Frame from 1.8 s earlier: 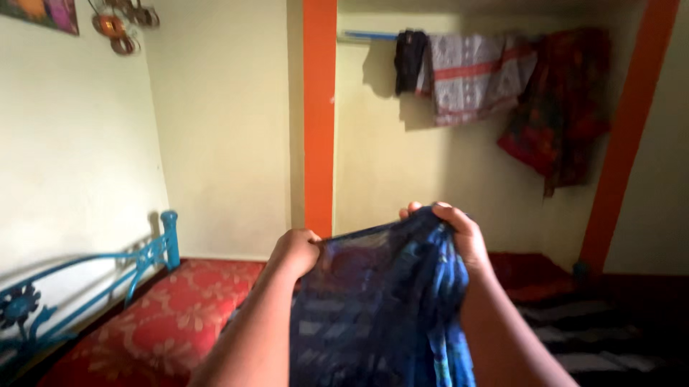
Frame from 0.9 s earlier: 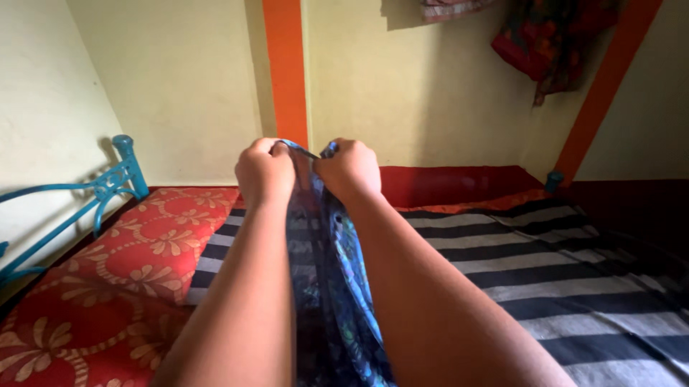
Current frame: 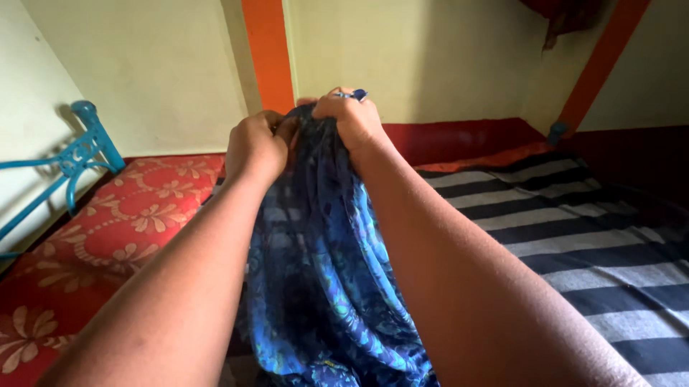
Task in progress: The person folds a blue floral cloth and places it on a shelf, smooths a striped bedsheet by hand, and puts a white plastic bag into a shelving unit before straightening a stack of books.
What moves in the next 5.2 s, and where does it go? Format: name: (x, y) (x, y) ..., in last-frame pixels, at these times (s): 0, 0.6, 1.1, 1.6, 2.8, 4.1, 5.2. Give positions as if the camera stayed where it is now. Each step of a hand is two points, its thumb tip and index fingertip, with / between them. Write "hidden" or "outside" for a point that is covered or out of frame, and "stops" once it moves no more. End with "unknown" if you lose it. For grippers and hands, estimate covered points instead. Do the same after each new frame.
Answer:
blue floral cloth: (323, 263) (328, 266) (322, 255) (333, 188) (286, 112) (312, 149) (331, 101)
left hand: (292, 120)/(285, 130) (297, 124)/(291, 128) (284, 116)/(279, 120) (266, 29)/(262, 52) outside outside outside/(181, 30)
right hand: (320, 108)/(318, 106) (317, 133)/(325, 128) (326, 136)/(329, 132) outside outside outside outside

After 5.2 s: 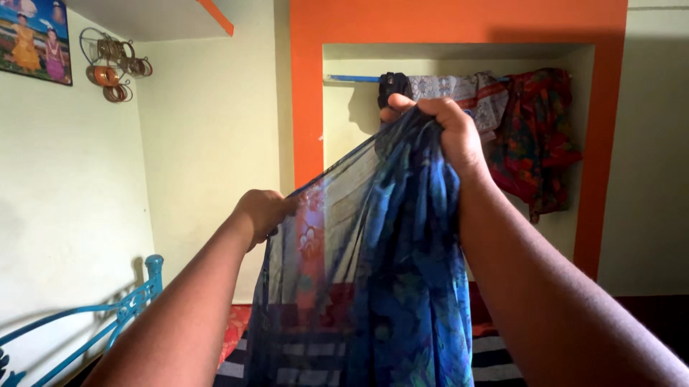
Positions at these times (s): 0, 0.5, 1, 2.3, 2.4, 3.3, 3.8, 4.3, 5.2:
blue floral cloth: (382, 263) (377, 319) (356, 311) (357, 329) (366, 322) (419, 285) (413, 265) (396, 270) (399, 292)
left hand: (301, 200)/(291, 218) (296, 216)/(296, 208) (304, 260)/(302, 251) (334, 236)/(325, 230) (332, 226)/(323, 223) (280, 203)/(284, 186) (271, 210)/(264, 205) (324, 191)/(314, 189) (349, 226)/(337, 212)
right hand: (424, 103)/(395, 105) (349, 230)/(355, 217) (379, 227)/(367, 233) (357, 224)/(357, 226) (366, 207)/(358, 209) (408, 171)/(419, 158) (489, 109)/(469, 120) (405, 156)/(404, 157) (372, 211)/(376, 208)

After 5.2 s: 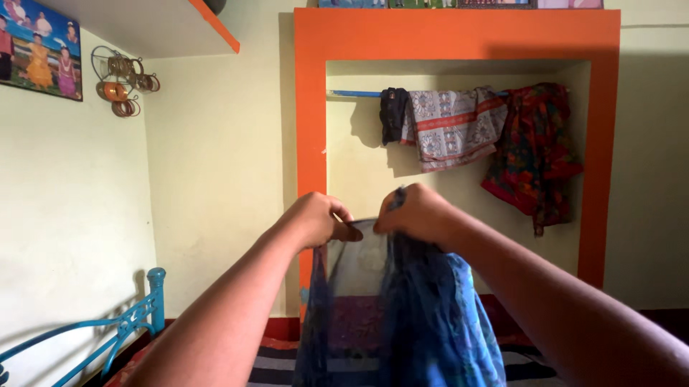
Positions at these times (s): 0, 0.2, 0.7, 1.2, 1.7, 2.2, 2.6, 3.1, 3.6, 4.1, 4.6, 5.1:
blue floral cloth: (407, 310) (398, 291) (415, 320) (396, 307) (397, 303) (408, 301) (425, 292) (427, 312) (420, 292) (459, 295) (436, 293) (430, 292)
left hand: (357, 245)/(345, 231) (356, 244)/(346, 246) (332, 252)/(340, 230) (332, 227)/(334, 207) (344, 219)/(345, 206) (300, 244)/(309, 240) (269, 229)/(266, 226) (318, 220)/(332, 215) (346, 230)/(351, 236) (315, 223)/(323, 233) (362, 243)/(368, 247) (371, 241)/(359, 240)
right hand: (379, 231)/(384, 228) (390, 183)/(383, 183) (397, 236)/(397, 221) (381, 185)/(382, 181) (399, 207)/(396, 209) (417, 187)/(420, 189) (462, 199)/(457, 200) (398, 235)/(397, 220) (438, 197)/(440, 199) (441, 197)/(442, 196) (458, 204)/(455, 197) (455, 206)/(451, 200)

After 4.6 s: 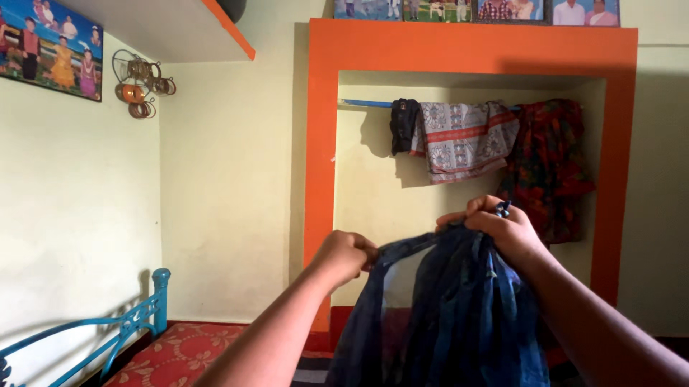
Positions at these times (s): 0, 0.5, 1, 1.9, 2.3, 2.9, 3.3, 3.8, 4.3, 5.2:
blue floral cloth: (447, 312) (440, 311) (444, 308) (438, 321) (452, 302) (424, 328) (408, 323) (426, 352) (430, 324) (466, 320)
left hand: (372, 257)/(378, 261) (383, 256)/(370, 254) (364, 248)/(358, 261) (354, 236)/(362, 235) (266, 232)/(274, 231) (274, 216)/(284, 211) (280, 222)/(291, 218) (320, 221)/(324, 226) (346, 256)/(344, 257) (234, 243)/(241, 242)
right hand: (472, 221)/(469, 215) (467, 222)/(463, 216) (489, 217)/(470, 189) (447, 228)/(446, 229) (489, 221)/(484, 210) (439, 241)/(438, 246) (432, 262)/(431, 260) (390, 260)/(394, 251) (434, 204)/(431, 212) (593, 211)/(612, 220)

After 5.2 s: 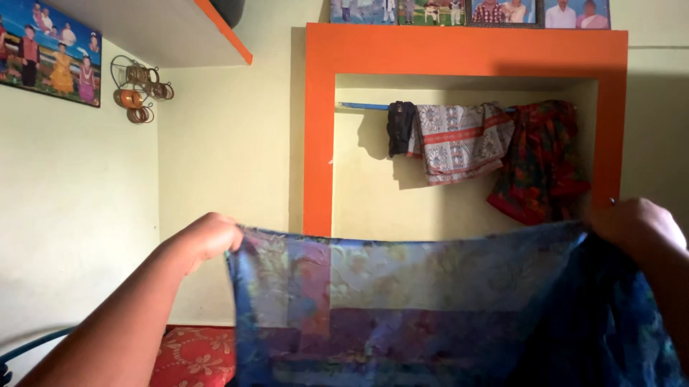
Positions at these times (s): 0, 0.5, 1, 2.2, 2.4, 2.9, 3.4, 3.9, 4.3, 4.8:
blue floral cloth: (463, 312) (442, 340) (406, 367) outside outside outside outside (456, 343) (454, 340) (431, 346)
left hand: (233, 240)/(240, 238) (314, 244)/(328, 229) (300, 208)/(306, 182) (387, 292)/(395, 290) (395, 296)/(395, 287) (382, 298)/(380, 291) (377, 285)/(382, 284) (315, 307)/(316, 302) (334, 278)/(327, 277) (355, 285)/(358, 282)
right hand: (588, 203)/(607, 212) (531, 258)/(539, 255) (452, 292)/(462, 285) (397, 312)/(403, 312) (395, 310)/(401, 301) (382, 315)/(385, 311) (392, 310)/(394, 304) (488, 229)/(491, 228) (500, 234)/(510, 235) (452, 264)/(454, 260)

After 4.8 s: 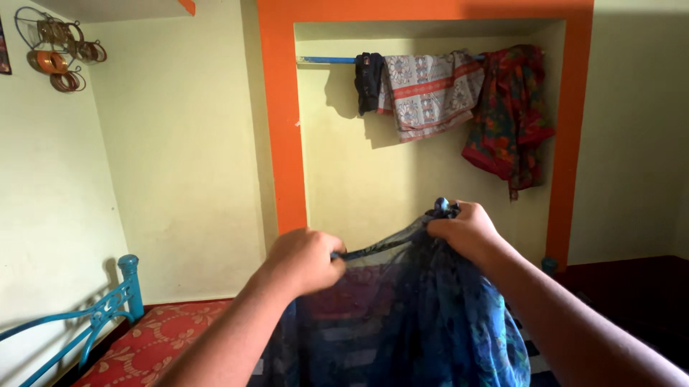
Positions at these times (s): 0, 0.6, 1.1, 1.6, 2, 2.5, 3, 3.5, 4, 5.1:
blue floral cloth: (415, 312) (397, 306) (407, 294) (438, 279) (398, 293) (428, 294) (418, 301) (422, 304) (397, 298) (421, 265)
left hand: (334, 259)/(337, 256) (364, 203)/(366, 196) (371, 223)/(375, 209) (189, 239)/(197, 235) (170, 214)/(209, 201) (240, 225)/(247, 219) (275, 223)/(271, 219) (337, 165)/(326, 182) (387, 164)/(385, 197) (339, 201)/(348, 198)
right hand: (432, 228)/(434, 223) (373, 214)/(368, 204) (400, 192)/(400, 185) (522, 156)/(538, 151) (578, 197)/(598, 197) (560, 195)/(577, 200) (485, 199)/(494, 196) (432, 209)/(440, 199) (390, 216)/(375, 202) (437, 187)/(428, 182)

